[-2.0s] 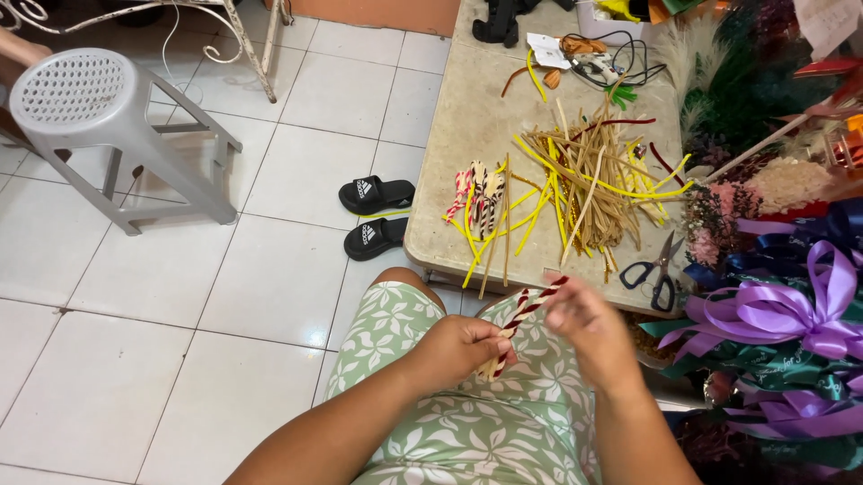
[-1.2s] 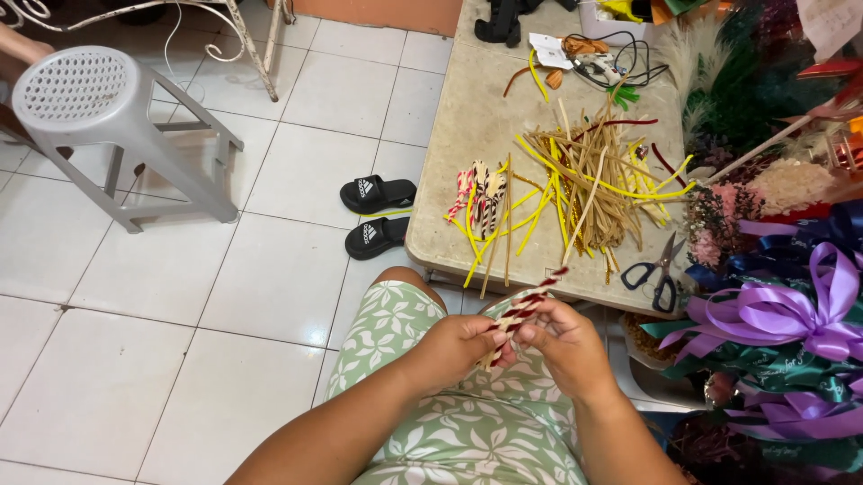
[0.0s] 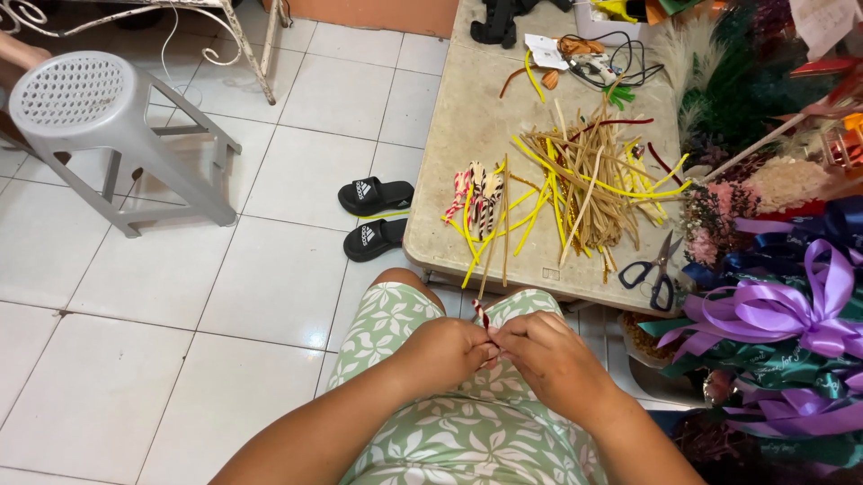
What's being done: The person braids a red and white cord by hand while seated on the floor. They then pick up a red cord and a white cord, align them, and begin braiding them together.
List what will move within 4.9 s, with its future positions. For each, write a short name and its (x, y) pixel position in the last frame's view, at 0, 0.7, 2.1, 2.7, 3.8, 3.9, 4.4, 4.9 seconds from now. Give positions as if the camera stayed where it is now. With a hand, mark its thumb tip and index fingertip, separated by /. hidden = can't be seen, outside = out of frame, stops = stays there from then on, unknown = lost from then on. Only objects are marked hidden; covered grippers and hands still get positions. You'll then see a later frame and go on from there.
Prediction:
twisted red and cream pipe cleaner braid: (488, 331) (502, 354) (495, 354) (496, 341) (511, 352) (513, 351) (490, 370) (502, 357)
left hand: (493, 349)/(488, 365) (476, 352)/(481, 353) (507, 357)/(503, 383) (491, 345)/(481, 356) (500, 357)/(496, 362) (502, 353)/(498, 358) (508, 361)/(504, 385) (493, 357)/(484, 372)
right hand: (507, 353)/(492, 337) (504, 344)/(505, 344) (522, 352)/(506, 339) (507, 339)/(501, 338) (517, 357)/(511, 346) stops

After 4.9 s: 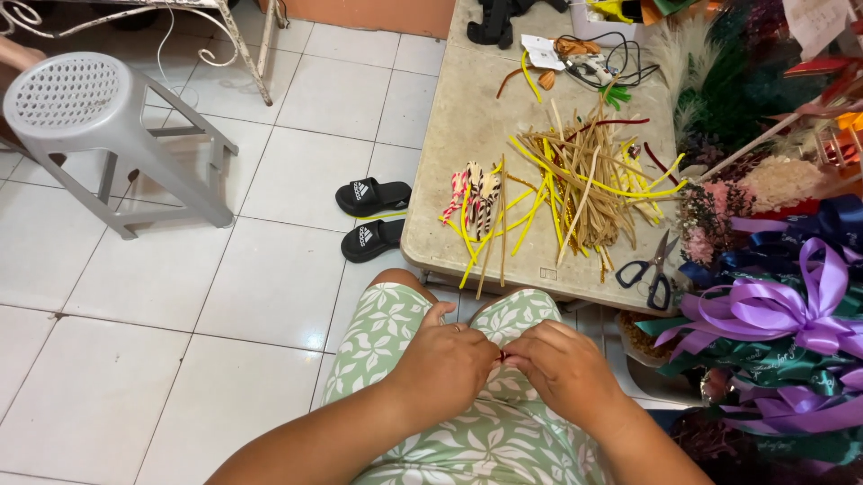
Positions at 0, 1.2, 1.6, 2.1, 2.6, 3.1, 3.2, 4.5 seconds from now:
twisted red and cream pipe cleaner braid: (500, 356) (481, 307) (460, 295) (453, 294) (454, 281) (495, 189) stops
left hand: (491, 356)/(482, 371) (493, 309)/(501, 286) (470, 307)/(481, 302) (461, 304)/(472, 303) (458, 305)/(456, 280) (449, 320)/(454, 302) (447, 319)/(452, 301) (449, 310)/(457, 305)
right hand: (506, 359)/(507, 349) (494, 338)/(480, 341) (483, 347)/(475, 348) (477, 351)/(472, 355) (499, 315)/(494, 327) (491, 223)/(491, 223) (487, 219)/(501, 218) (583, 161)/(578, 160)

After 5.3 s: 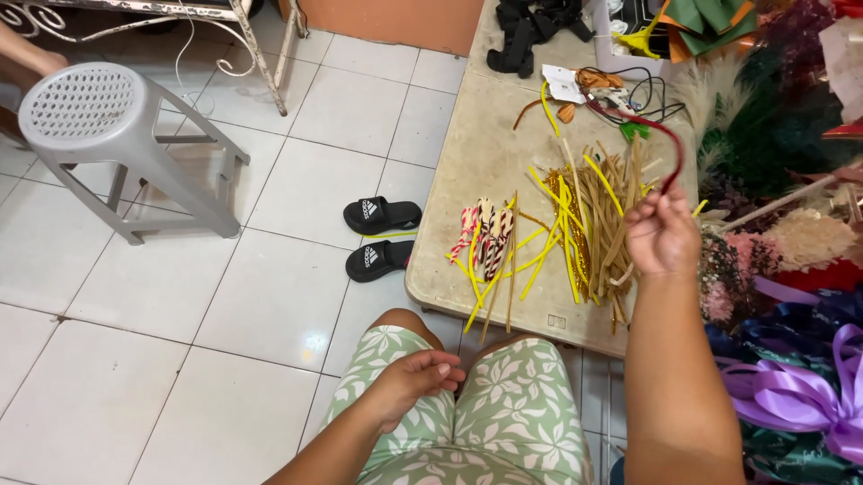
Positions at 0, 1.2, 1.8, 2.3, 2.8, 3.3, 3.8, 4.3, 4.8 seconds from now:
dark red pipe cleaner: (670, 136) (491, 427) (493, 388) (466, 376) (466, 384) (507, 381) (513, 381) (530, 384) (550, 310)
cream pipe cleaner: (624, 278) (624, 278) (624, 278) (624, 278) (624, 278) (624, 278) (624, 278) (624, 278) (641, 261)
left hand: (446, 367)/(458, 363) (489, 427)/(484, 429) (446, 392)/(443, 394) (365, 366)/(374, 369) (371, 365)/(372, 371) (398, 386)/(393, 390) (399, 382)/(391, 392) (421, 401)/(412, 407) (422, 400)/(424, 402)
right hand: (657, 197)/(670, 188) (511, 424)/(498, 421) (542, 400)/(537, 389) (564, 404)/(562, 396) (551, 405)/(552, 405) (624, 375)/(628, 381) (643, 376)/(632, 369) (655, 362)/(649, 358) (615, 279)/(611, 286)

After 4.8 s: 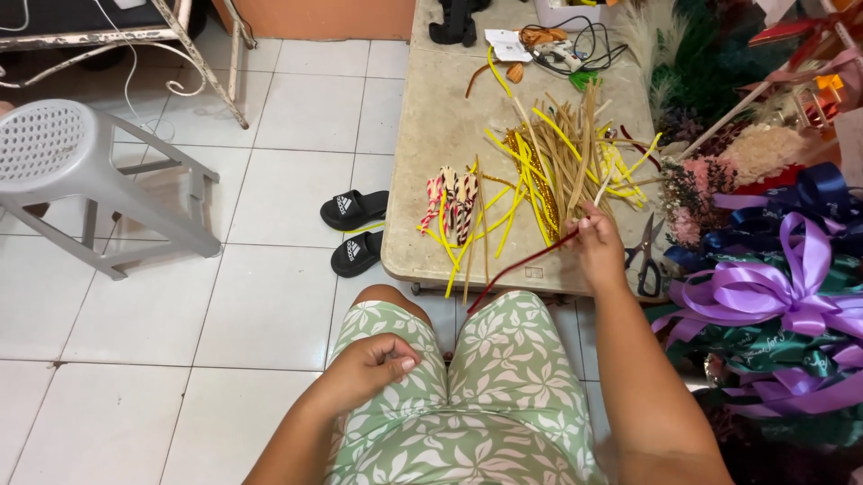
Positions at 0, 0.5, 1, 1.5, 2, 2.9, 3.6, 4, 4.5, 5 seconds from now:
dark red pipe cleaner: (526, 260) (607, 313) (528, 362) (528, 355) (590, 355) (630, 357) (527, 360) (422, 371) (515, 352) (524, 347)
cream pipe cleaner: (600, 193) (588, 217) (485, 345) (483, 351) (510, 330) (545, 348) (512, 325) (513, 329) (509, 335) (515, 339)
left hand: (411, 362)/(414, 364) (420, 346)/(423, 348) (466, 350)/(458, 361) (476, 358)/(470, 368) (437, 354)/(459, 372) (431, 387)/(443, 377) (509, 334)/(504, 342) (512, 337)/(519, 342) (506, 342)/(512, 363) (512, 348)/(519, 371)
right hand: (583, 219)/(581, 227) (663, 292)/(648, 295) (554, 326)/(540, 333) (503, 345)/(496, 338) (597, 296)/(592, 294) (670, 292)/(666, 296) (532, 315)/(530, 311) (528, 328)/(500, 305) (525, 339)/(523, 313) (527, 341)/(538, 318)

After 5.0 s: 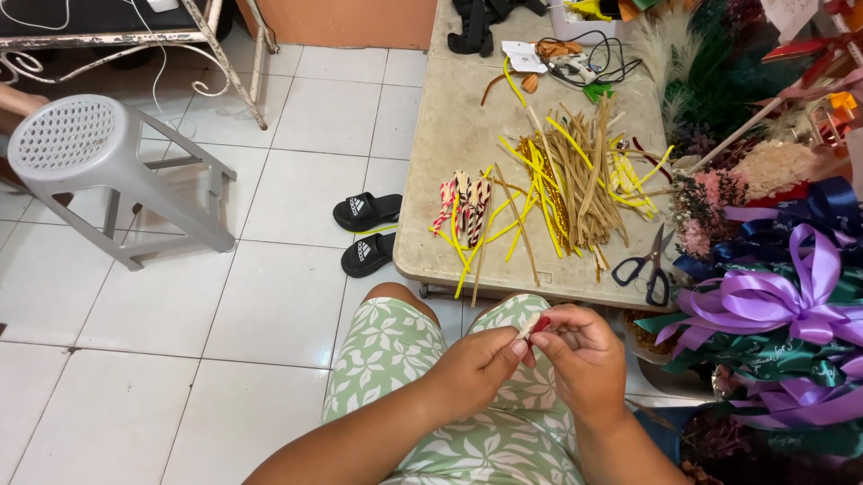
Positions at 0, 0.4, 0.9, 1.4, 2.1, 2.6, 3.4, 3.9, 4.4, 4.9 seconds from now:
dark red pipe cleaner: (533, 342) (529, 343) (518, 371) (517, 384) (446, 296) (408, 293) (488, 340) (449, 292) (493, 371) (467, 353)
cream pipe cleaner: (526, 331) (525, 334) (498, 393) (501, 401) (446, 304) (418, 307) (487, 344) (411, 349) (512, 373) (400, 363)
left hand: (522, 342)/(528, 365) (522, 351)/(525, 379) (519, 338)/(521, 329) (520, 345)/(525, 327) (380, 244)/(387, 245) (319, 240)/(331, 240) (485, 330)/(496, 321) (520, 382)/(510, 364) (506, 379)/(506, 369) (487, 369)/(500, 367)
right hand: (536, 337)/(547, 315) (534, 339)/(540, 333) (528, 346)/(532, 340) (526, 350)/(532, 344) (511, 348)/(493, 358) (511, 361)/(516, 374) (484, 354)/(480, 336) (538, 366)/(524, 344) (531, 372)/(521, 370) (532, 367)/(517, 368)

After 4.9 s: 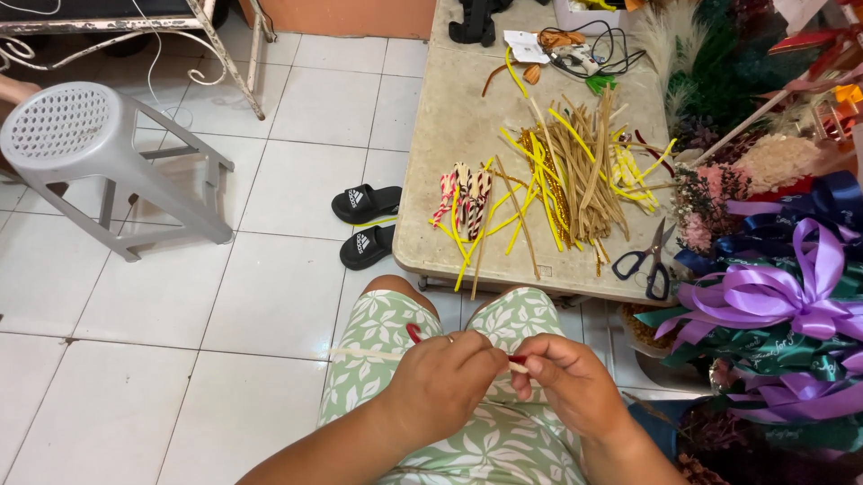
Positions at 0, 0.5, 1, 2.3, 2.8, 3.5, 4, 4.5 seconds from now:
dark red pipe cleaner: (465, 348) (464, 352) (464, 365) (428, 339) (438, 348) (515, 393) (521, 342) (496, 368)
cream pipe cleaner: (398, 357) (397, 358) (503, 381) (398, 361) (398, 376) (512, 392) (518, 347) (481, 394)
left hand: (486, 363)/(499, 362) (502, 371)/(501, 364) (500, 370)/(499, 381) (505, 382)/(501, 375) (505, 389)/(505, 383) (510, 388)/(506, 395) (515, 342)/(516, 340) (524, 319)/(527, 322)
right hand: (531, 362)/(516, 362) (519, 371)/(515, 369) (517, 387)/(509, 373) (533, 379)/(522, 379) (524, 389)/(523, 387) (534, 410)/(526, 396) (511, 359)/(522, 344) (519, 339)/(515, 332)

